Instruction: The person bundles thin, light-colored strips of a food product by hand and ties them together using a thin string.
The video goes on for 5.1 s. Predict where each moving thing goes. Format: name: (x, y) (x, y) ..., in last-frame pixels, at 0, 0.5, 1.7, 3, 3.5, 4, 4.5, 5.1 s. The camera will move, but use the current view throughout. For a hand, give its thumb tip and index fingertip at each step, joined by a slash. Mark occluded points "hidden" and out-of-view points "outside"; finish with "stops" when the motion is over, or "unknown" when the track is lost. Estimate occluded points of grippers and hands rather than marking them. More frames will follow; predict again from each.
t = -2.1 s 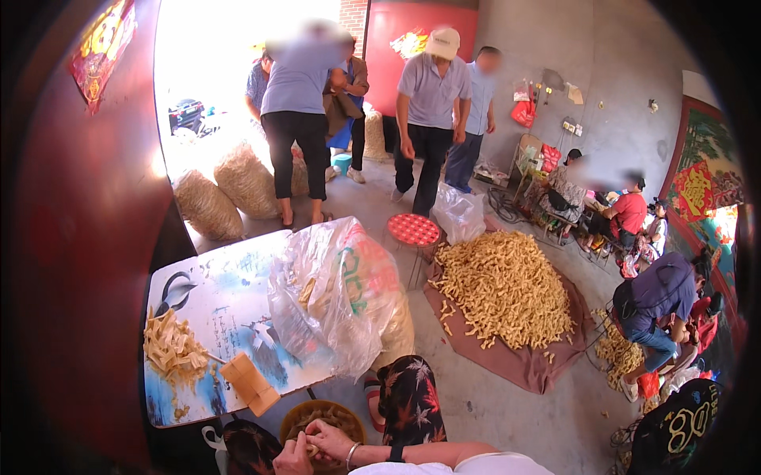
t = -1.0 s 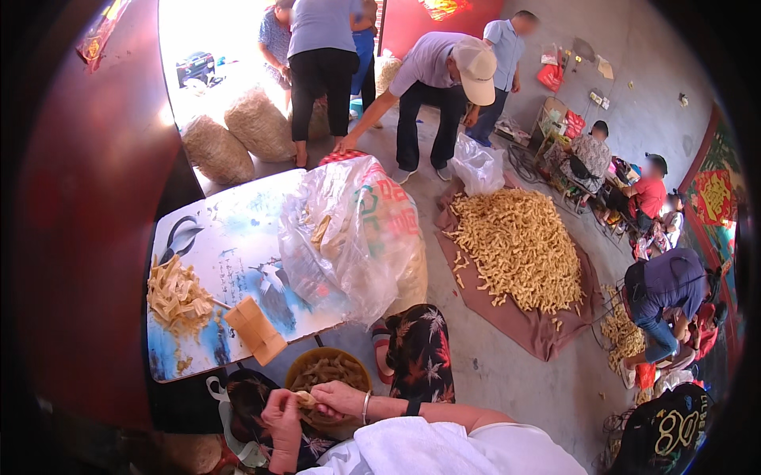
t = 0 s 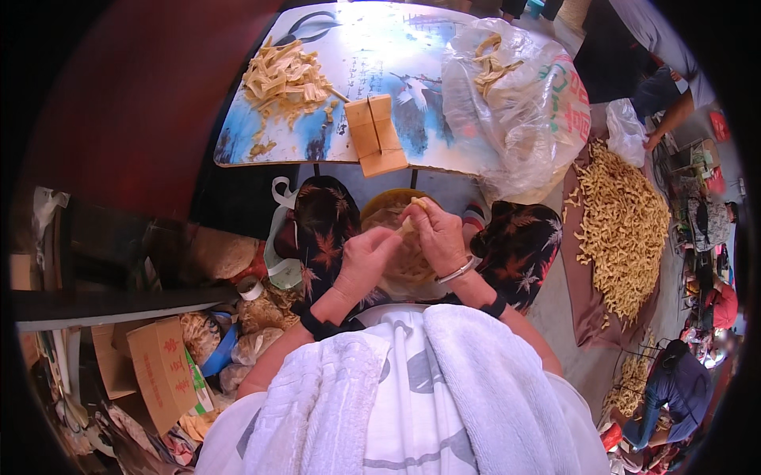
long pale tofu skin strip: (409, 221) (394, 228) (364, 235) (391, 244) (383, 231) (384, 232) (379, 222) (401, 214)
left hand: (396, 237)/(397, 238) (377, 236)/(379, 243) (363, 204)/(369, 196) (375, 248)/(384, 243) (380, 234)/(388, 224) (384, 236)/(382, 230) (363, 217)/(363, 214) (399, 233)/(400, 226)
right hand: (410, 212)/(406, 212) (402, 216)/(403, 218) (433, 221)/(435, 218) (399, 228)/(396, 234) (388, 232)/(385, 234) (391, 226)/(380, 231) (392, 230)/(387, 240) (404, 217)/(400, 220)

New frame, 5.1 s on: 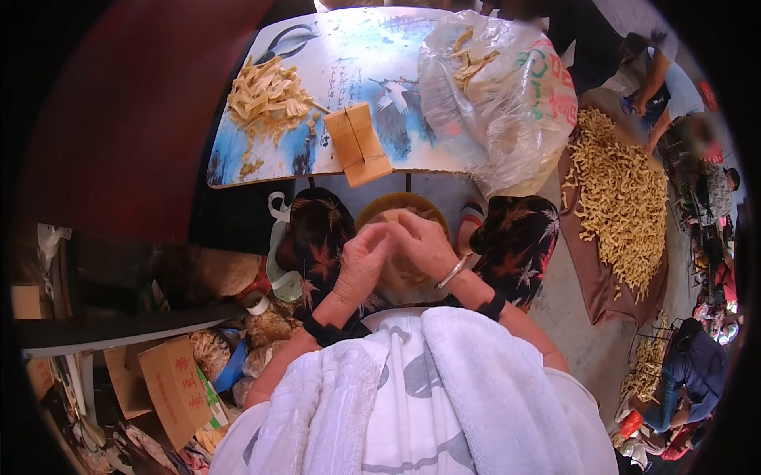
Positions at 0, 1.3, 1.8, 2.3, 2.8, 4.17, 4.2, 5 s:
long pale tofu skin strip: (391, 218) (372, 156) (357, 130) (349, 245) (383, 240) (377, 241) (378, 242) (367, 236)
left hand: (392, 238)/(393, 230) (359, 170)/(358, 169) (342, 138)/(343, 138) (352, 224)/(355, 220) (384, 247)/(388, 237) (376, 245)/(382, 235) (378, 244)/(384, 235) (350, 227)/(350, 229)
right hand: (394, 221)/(391, 225) (383, 144)/(384, 153) (374, 127)/(378, 124) (432, 217)/(436, 215) (380, 249)/(374, 238) (381, 239)/(379, 240) (381, 239)/(379, 240) (387, 241)/(390, 245)

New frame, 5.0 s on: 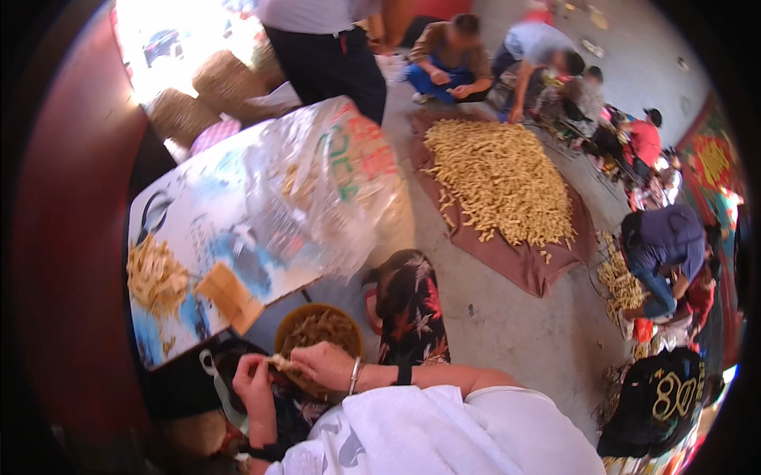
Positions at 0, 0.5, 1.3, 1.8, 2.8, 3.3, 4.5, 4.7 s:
long pale tofu skin strip: (279, 362) (285, 345) (300, 355) (298, 352) (233, 279) (226, 313) (286, 370) (283, 371)
left hand: (264, 360)/(265, 362) (294, 356)/(283, 344) (297, 366)/(298, 366) (298, 367)/(300, 368) (225, 290)/(227, 290) (231, 303)/(233, 301) (278, 363)/(288, 362) (269, 360)/(278, 354)
right hand: (295, 360)/(301, 361) (295, 347)/(295, 344) (292, 349)/(294, 346) (291, 342)/(293, 346) (238, 267)/(244, 267) (253, 294)/(256, 292) (335, 324)/(336, 320) (355, 335)/(359, 332)

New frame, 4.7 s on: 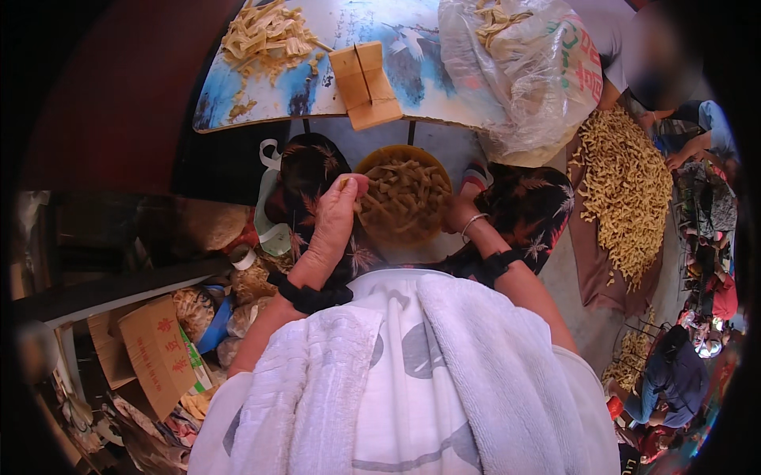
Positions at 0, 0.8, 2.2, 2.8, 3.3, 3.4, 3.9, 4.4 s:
long pale tofu skin strip: (360, 199) (389, 207) (388, 189) (363, 175) (395, 177) (397, 177) (394, 191) (392, 192)
left hand: (354, 179)/(365, 179) (383, 189)/(396, 191) (377, 190)/(377, 189) (377, 181)/(379, 173) (385, 198)/(380, 192) (384, 195)/(379, 189) (386, 191)/(389, 198) (383, 193)/(385, 201)
right hand: (437, 207)/(441, 207) (395, 209)/(393, 204) (398, 188)/(390, 193) (396, 198)/(394, 191) (395, 181)/(396, 176) (393, 184)/(393, 178) (397, 175)/(392, 179) (393, 186)/(393, 186)

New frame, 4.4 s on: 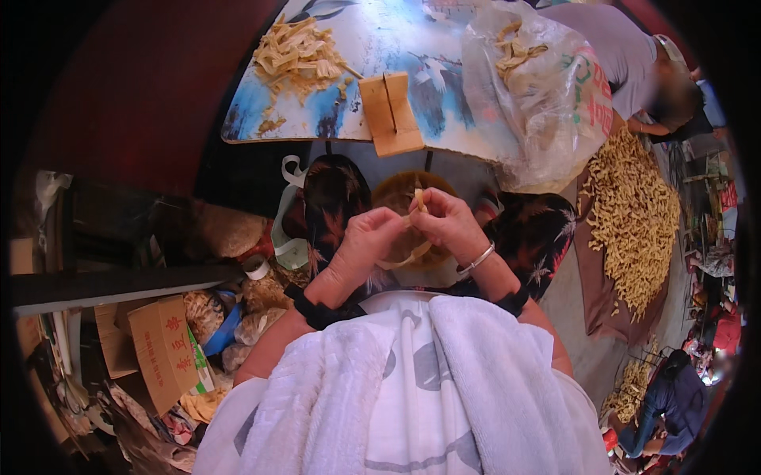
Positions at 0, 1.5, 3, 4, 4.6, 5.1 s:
long pale tofu skin strip: (411, 218) (374, 202) (403, 229) (442, 204) (433, 217) (429, 207)
left hand: (403, 219)/(404, 227) (367, 202)/(371, 198) (401, 237)/(404, 228) (458, 214)/(456, 213) (433, 213)/(438, 208) (432, 214)/(427, 207)
right hand: (412, 213)/(412, 213) (454, 224)/(455, 218) (405, 245)/(409, 239) (434, 188)/(423, 193) (439, 207)/(424, 208) (429, 206)/(423, 207)

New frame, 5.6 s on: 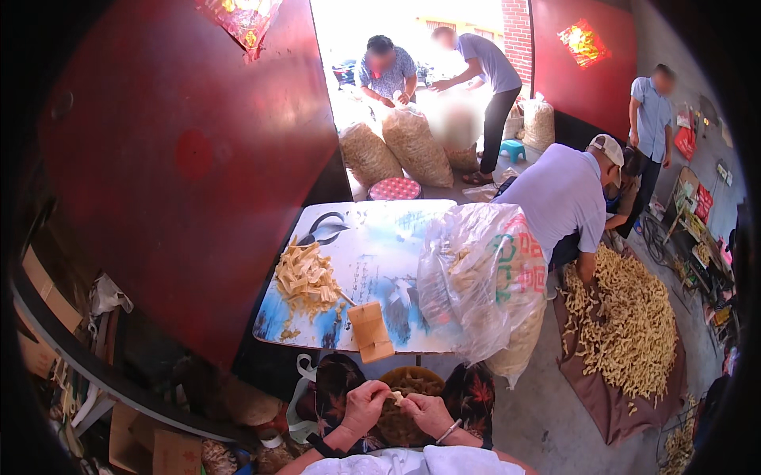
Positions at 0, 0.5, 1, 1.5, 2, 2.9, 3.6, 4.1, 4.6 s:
long pale tofu skin strip: (396, 397) (399, 381) (408, 384) (397, 396) (380, 347) (348, 369) (375, 389) (381, 421) (391, 400)
left hand: (387, 391)/(387, 391) (397, 388)/(397, 379) (404, 397)/(403, 396) (388, 398)/(390, 395) (370, 352)/(369, 352) (345, 341)/(354, 342) (377, 400)/(379, 391) (381, 402)/(387, 406) (385, 407)/(390, 403)
right hand: (402, 403)/(404, 402) (404, 393)/(400, 389) (406, 383)/(403, 383) (396, 396)/(397, 396) (390, 334)/(389, 339) (407, 343)/(400, 345) (375, 398)/(374, 384) (372, 419)/(368, 409) (384, 403)/(386, 400)

